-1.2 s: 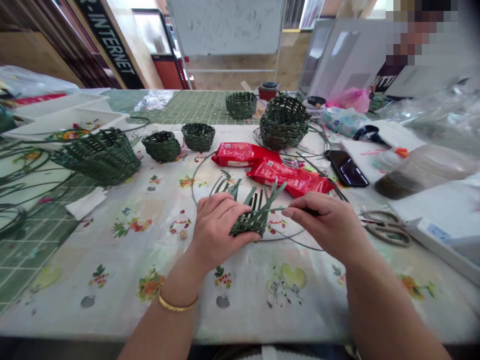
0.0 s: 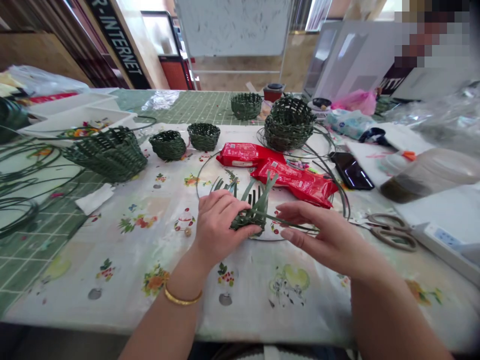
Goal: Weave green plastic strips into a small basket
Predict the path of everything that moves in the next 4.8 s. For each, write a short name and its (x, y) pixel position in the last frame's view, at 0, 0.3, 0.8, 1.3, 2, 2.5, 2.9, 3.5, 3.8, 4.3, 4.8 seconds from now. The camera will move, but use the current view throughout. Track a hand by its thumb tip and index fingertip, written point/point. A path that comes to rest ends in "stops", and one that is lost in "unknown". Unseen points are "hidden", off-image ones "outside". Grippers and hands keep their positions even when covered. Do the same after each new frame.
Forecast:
unfinished green woven basket: (249, 213) (249, 215) (247, 217) (244, 214) (244, 214) (243, 216) (243, 221) (250, 225) (250, 225) (252, 221) (253, 220)
long green plastic weaving strip: (296, 226) (273, 219) (269, 224) (268, 225) (267, 226) (267, 227) (264, 228) (268, 237) (270, 233) (283, 230) (285, 221)
left hand: (262, 225)/(250, 210) (263, 225)/(252, 215) (262, 232)/(253, 208) (257, 223)/(250, 216) (249, 216)/(247, 214) (249, 219)/(248, 210) (248, 215)/(246, 212) (249, 214)/(240, 224) (247, 214)/(238, 224) (250, 228)/(247, 230) (253, 230)/(248, 234)
right hand: (283, 231)/(277, 216) (265, 222)/(262, 225) (264, 226)/(251, 218) (260, 225)/(254, 223) (261, 231)/(252, 218) (259, 231)/(250, 214) (256, 232)/(245, 222) (255, 238)/(265, 246) (257, 234)/(269, 242) (274, 233)/(282, 237) (286, 221)/(272, 216)

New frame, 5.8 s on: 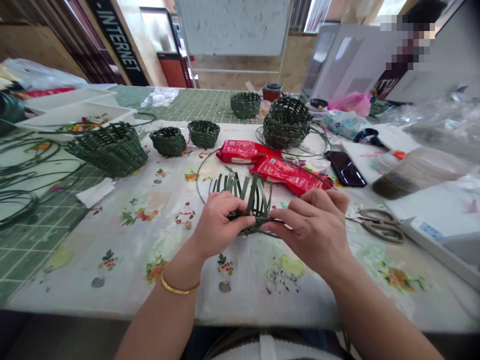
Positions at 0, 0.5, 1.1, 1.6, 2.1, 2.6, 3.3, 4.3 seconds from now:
unfinished green woven basket: (247, 212) (253, 211) (244, 209) (252, 228) (269, 234) (273, 233) (243, 216) (239, 227)
long green plastic weaving strip: (276, 221) (282, 239) (283, 226) (290, 211) (328, 212) (320, 198) (286, 216) (275, 228)
left hand: (253, 216)/(246, 219) (262, 230)/(256, 233) (246, 219)/(238, 222) (249, 244)/(238, 242) (269, 257)/(257, 257) (277, 254)/(262, 256) (247, 216)/(237, 218) (249, 210)/(239, 215)
right hand: (264, 221)/(273, 215) (274, 240)/(289, 251) (286, 231)/(283, 235) (283, 213)/(284, 207) (315, 221)/(297, 224) (308, 218)/(292, 219) (290, 226)/(279, 206) (260, 231)/(255, 227)

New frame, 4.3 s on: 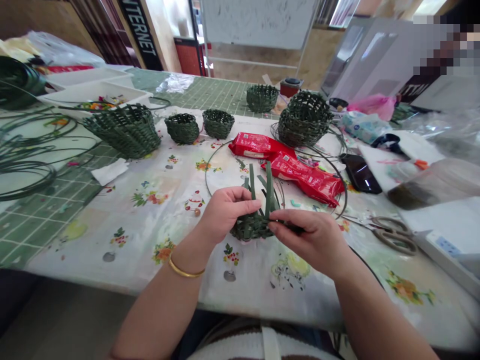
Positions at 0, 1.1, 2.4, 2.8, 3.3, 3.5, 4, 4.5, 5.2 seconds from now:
long green plastic weaving strip: (289, 224) (283, 218) (283, 220) (283, 220) (289, 207) (290, 206) (288, 195) (287, 199) (287, 200)
left hand: (265, 203)/(253, 207) (259, 211)/(258, 203) (256, 205)/(257, 205) (260, 209)/(254, 207) stops
right hand: (273, 225)/(268, 221) (271, 219)/(270, 214) (270, 222)/(271, 219) (269, 222)/(273, 220) (279, 216)/(279, 212) (281, 217)/(285, 215) (275, 211)/(277, 201) (273, 214)/(275, 204) (272, 220)/(271, 209)

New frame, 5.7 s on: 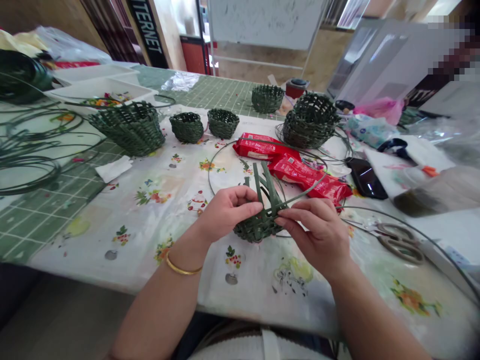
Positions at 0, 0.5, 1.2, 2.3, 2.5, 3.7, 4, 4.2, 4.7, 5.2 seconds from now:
unfinished green woven basket: (258, 220) (261, 219) (261, 218) (274, 217) (275, 214) (268, 209) (271, 212) (271, 211) (268, 209) (268, 209)
long green plastic weaving strip: (293, 203) (295, 201) (296, 198) (313, 198) (312, 197) (315, 209) (336, 212) (335, 201) (327, 194) (322, 195)
left hand: (264, 207)/(261, 207) (264, 210)/(262, 207) (266, 220)/(265, 217) (270, 238)/(276, 215) (271, 227)/(276, 218) (274, 234)/(268, 231) (276, 236)/(269, 234) (275, 233)/(270, 230) (268, 228)/(270, 218) (267, 229)/(270, 218)
right hand: (280, 218)/(281, 214) (285, 215)/(287, 215) (281, 214)/(284, 204) (299, 202)/(303, 211) (298, 198)/(305, 211) (310, 215)/(297, 203) (332, 218)/(320, 210) (333, 202)/(324, 205) (329, 187)/(325, 197) (320, 188)/(324, 204)

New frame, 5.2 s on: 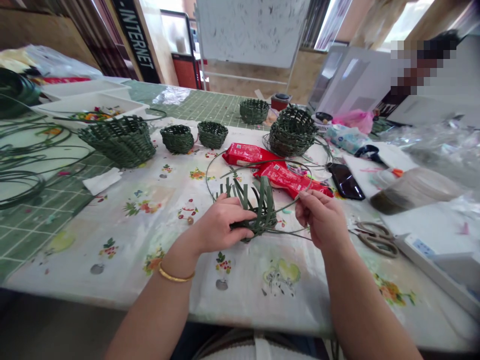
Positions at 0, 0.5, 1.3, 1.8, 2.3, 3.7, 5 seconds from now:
unfinished green woven basket: (253, 213) (255, 215) (254, 215) (254, 215) (255, 214) (255, 216) (243, 201)
long green plastic weaving strip: (300, 198) (295, 206) (293, 211) (292, 214) (292, 215) (290, 211) (281, 213)
left hand: (254, 232)/(256, 221) (255, 234)/(258, 223) (254, 234)/(257, 223) (254, 233)/(257, 224) (255, 233)/(257, 223) (255, 235)/(258, 224) (251, 222)/(252, 214)
right hand: (298, 192)/(303, 206) (295, 212)/(299, 224) (283, 226)/(290, 227) (283, 233)/(279, 238) (281, 228)/(277, 233) (277, 226)/(275, 226) (279, 218)/(277, 222)

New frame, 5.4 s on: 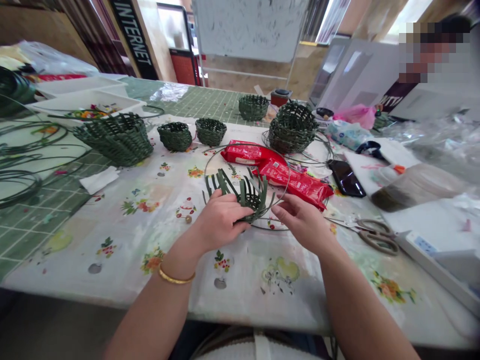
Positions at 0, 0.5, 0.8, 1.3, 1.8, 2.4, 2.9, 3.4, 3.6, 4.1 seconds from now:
unfinished green woven basket: (243, 201) (249, 207) (252, 207) (242, 198) (244, 200) (244, 201) (244, 202) (242, 199) (241, 204) (243, 212)
long green plastic weaving strip: (281, 201) (294, 200) (296, 200) (305, 208) (298, 200) (295, 215) (268, 217) (262, 219) stops
left hand: (250, 223)/(252, 216) (257, 231)/(257, 223) (261, 235)/(262, 227) (250, 217)/(250, 206) (250, 217)/(251, 210) (252, 216)/(252, 214) (248, 213)/(253, 210) (254, 216)/(248, 215) (250, 212)/(241, 216) (251, 206)/(243, 211)
right hand: (274, 206)/(273, 203) (291, 197)/(292, 208) (292, 198)/(292, 202) (306, 202)/(307, 212) (287, 193)/(291, 208) (289, 203)/(300, 211) (261, 213)/(273, 227) (256, 215)/(266, 230) stops

